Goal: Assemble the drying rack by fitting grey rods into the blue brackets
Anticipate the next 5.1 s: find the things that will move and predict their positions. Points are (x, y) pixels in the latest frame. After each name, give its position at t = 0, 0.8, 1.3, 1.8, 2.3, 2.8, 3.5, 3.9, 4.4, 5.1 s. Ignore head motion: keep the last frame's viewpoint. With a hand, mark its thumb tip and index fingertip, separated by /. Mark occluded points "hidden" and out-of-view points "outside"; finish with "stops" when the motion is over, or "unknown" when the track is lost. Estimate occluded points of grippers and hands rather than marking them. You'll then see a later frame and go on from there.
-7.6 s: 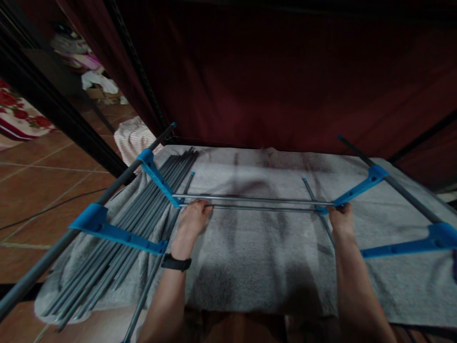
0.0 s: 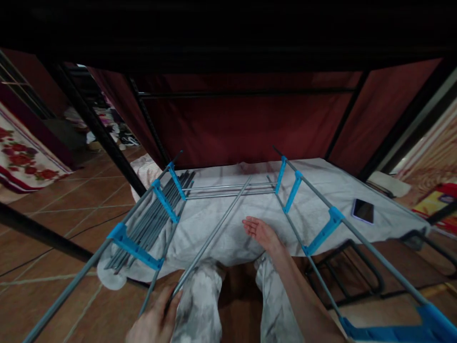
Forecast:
grey metal rod: (218, 227) (219, 216) (229, 197) (231, 201) (230, 199) (227, 198) (226, 197) (226, 197) (226, 195) (225, 191)
left hand: (172, 299)/(176, 290) (204, 224)/(207, 222) (221, 198)/(224, 198) (221, 204)/(226, 203) (223, 201)/(226, 199) (222, 200)/(223, 199) (221, 199)/(222, 198) (220, 199)/(222, 198) (209, 198)/(210, 197) (194, 193)/(189, 191)
right hand: (253, 221)/(248, 220) (259, 194)/(261, 194) (262, 191)/(263, 190) (264, 192)/(264, 190) (266, 192)/(266, 190) (267, 192)/(267, 189) (268, 187)/(267, 186) (270, 188)/(269, 186) (273, 187)/(273, 186) (274, 188)/(273, 187)

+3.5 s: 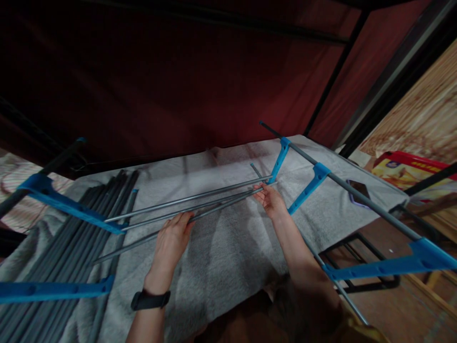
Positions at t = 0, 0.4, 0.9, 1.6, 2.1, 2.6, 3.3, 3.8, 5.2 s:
grey metal rod: (201, 214) (200, 215) (200, 211) (197, 207) (198, 208) (197, 209) (198, 211) (198, 212) (182, 213)
left hand: (192, 222)/(193, 217) (191, 222)/(193, 216) (168, 225)/(171, 219) (131, 228)/(120, 223) (123, 231)/(109, 226) (118, 236)/(91, 240) (128, 236)/(108, 239) (144, 228)/(136, 228) (152, 216)/(151, 220)

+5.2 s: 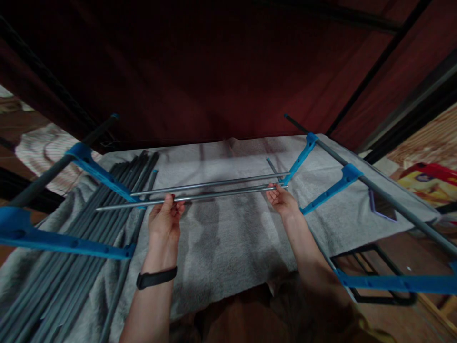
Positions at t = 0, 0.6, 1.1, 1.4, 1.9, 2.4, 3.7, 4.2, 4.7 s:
grey metal rod: (199, 196) (190, 196) (188, 197) (189, 197) (188, 198) (182, 199) (190, 198) (198, 197) (216, 194)
left hand: (172, 195)/(171, 198) (184, 196)/(178, 195) (177, 194)/(176, 198) (182, 194)/(180, 198) (187, 197)/(182, 199) (185, 195)/(180, 203) (192, 199)/(185, 204) (187, 200)/(187, 199) (175, 201)/(174, 201)
right hand: (274, 187)/(275, 185) (273, 189)/(274, 185) (272, 186)/(273, 185) (272, 183)/(274, 185) (271, 185)/(272, 187) (258, 189)/(260, 186) (247, 191)/(247, 193) (257, 187)/(259, 186) (270, 181)/(271, 182)

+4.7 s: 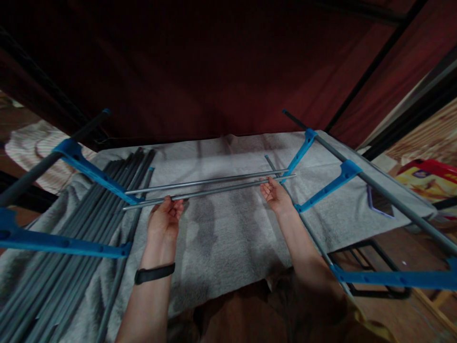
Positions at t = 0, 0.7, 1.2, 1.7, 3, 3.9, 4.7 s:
grey metal rod: (213, 191) (226, 189) (240, 184) (242, 184) (226, 188) (231, 142) (203, 127)
left hand: (171, 199)/(170, 199) (158, 208)/(148, 202) (173, 209)/(170, 201) (188, 208)/(184, 202) (181, 209)/(184, 203) (184, 201)/(188, 197) (215, 198)/(212, 192)
right hand: (268, 178)/(269, 180) (279, 175)/(279, 176) (264, 173)/(265, 175) (264, 173)/(265, 175) (243, 184)/(239, 184) (243, 185)/(239, 183) (217, 213)/(214, 205)

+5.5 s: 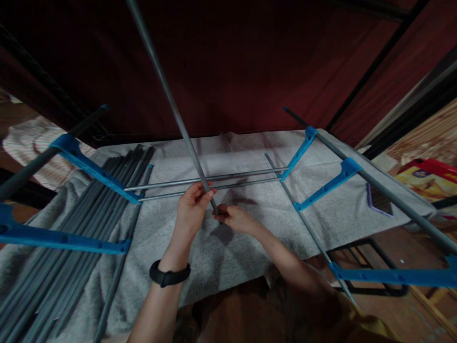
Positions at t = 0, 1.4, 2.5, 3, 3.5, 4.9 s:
grey metal rod: (184, 131) (158, 183) (181, 189) (190, 190) (189, 191) (203, 192)
left hand: (214, 192)/(211, 185) (187, 183)/(186, 185) (204, 187)/(201, 186) (200, 188)/(199, 189) (197, 188)/(197, 191) (200, 192)/(202, 197)
right hand: (215, 219)/(215, 221) (254, 194)/(249, 190) (268, 187)/(267, 180) (274, 179)/(280, 173) (271, 178)/(273, 178) (263, 177)/(266, 178)

